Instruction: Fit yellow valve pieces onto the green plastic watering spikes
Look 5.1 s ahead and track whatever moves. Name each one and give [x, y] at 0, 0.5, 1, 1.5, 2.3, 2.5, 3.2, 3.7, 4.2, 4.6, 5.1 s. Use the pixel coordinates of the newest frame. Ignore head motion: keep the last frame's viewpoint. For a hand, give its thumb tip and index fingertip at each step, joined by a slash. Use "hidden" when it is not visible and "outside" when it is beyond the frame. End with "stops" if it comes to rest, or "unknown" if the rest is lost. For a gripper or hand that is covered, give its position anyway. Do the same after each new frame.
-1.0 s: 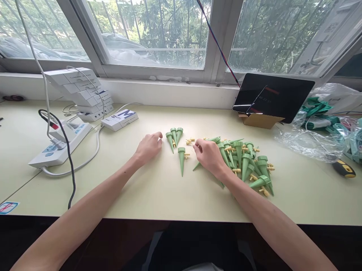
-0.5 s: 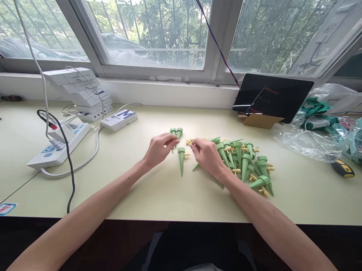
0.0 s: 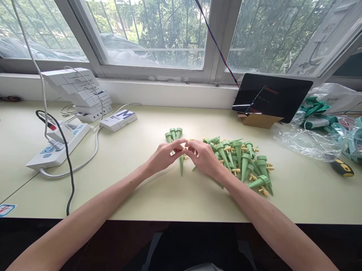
green watering spike with yellow valve: [182, 160] [182, 160] [182, 160] [178, 154] stops
left hand: [185, 151]/[190, 144] [184, 150]/[187, 146] [184, 151]/[181, 150] [181, 144]/[179, 145] [182, 142]/[179, 142] [183, 142]/[180, 142] [183, 142]/[180, 141] [185, 145]/[181, 141] [185, 151]/[183, 143] stops
right hand: [185, 150]/[185, 151] [188, 148]/[189, 152] [192, 146]/[192, 150] [192, 146]/[191, 147] [192, 145]/[190, 148] [191, 145]/[189, 149] [189, 147]/[188, 150] [189, 147]/[188, 150] [188, 147]/[189, 151] [188, 147]/[190, 153] [187, 149]/[187, 150]

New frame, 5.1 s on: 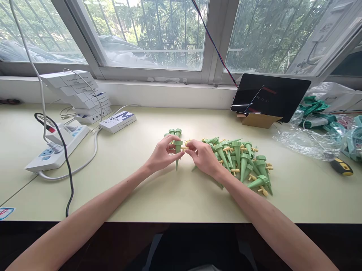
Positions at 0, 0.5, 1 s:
right hand: [186, 150]/[186, 151] [188, 147]/[192, 156] [187, 149]/[189, 155]

